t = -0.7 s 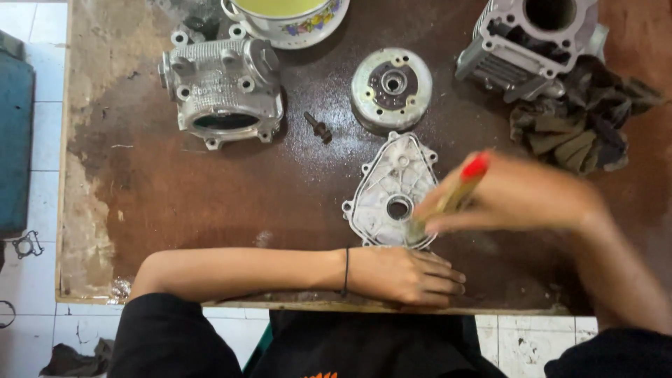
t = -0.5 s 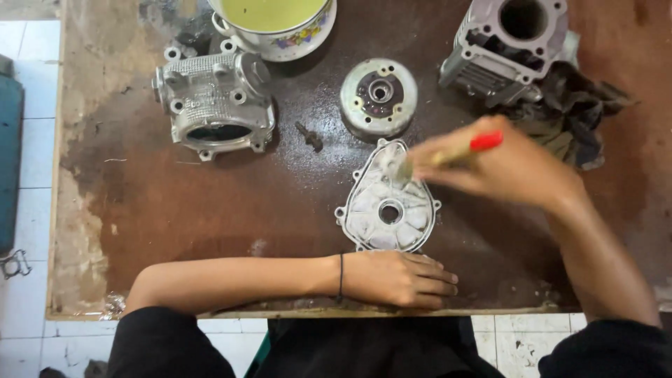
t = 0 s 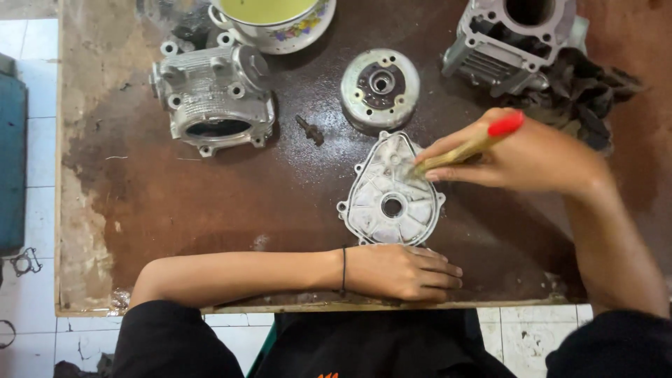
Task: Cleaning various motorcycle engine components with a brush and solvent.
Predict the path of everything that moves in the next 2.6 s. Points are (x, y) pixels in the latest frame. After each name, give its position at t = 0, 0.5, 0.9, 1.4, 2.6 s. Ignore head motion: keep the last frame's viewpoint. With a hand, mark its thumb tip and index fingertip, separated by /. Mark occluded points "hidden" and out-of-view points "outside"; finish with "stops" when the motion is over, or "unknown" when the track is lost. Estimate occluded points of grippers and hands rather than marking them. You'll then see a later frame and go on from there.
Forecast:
wooden brush with red tip: (464, 150) (455, 152) (449, 160) (467, 151) (434, 150)
right hand: (427, 186)/(410, 164) (421, 180)/(418, 172) (412, 169)/(409, 166) (416, 170)/(410, 172) (386, 150)/(374, 134)

